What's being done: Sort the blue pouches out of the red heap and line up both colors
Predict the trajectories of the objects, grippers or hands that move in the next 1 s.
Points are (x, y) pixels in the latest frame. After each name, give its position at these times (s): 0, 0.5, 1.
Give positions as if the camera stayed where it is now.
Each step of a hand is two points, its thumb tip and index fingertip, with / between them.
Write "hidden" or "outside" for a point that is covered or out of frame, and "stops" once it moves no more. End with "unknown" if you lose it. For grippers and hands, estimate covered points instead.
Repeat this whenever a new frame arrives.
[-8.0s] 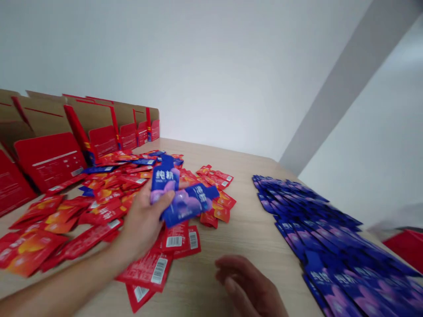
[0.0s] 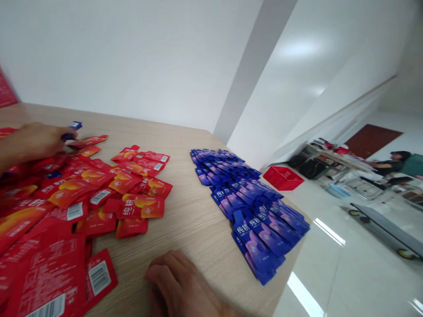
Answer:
blue pouch: hidden (42, 117) (141, 271)
blue pouch: (70, 134) (16, 130) outside
left hand: (73, 145)/(78, 139) (39, 115)/(44, 98) (110, 292)/(100, 250)
right hand: (156, 295)/(141, 286) (152, 300)/(135, 289) (164, 273)/(171, 246)

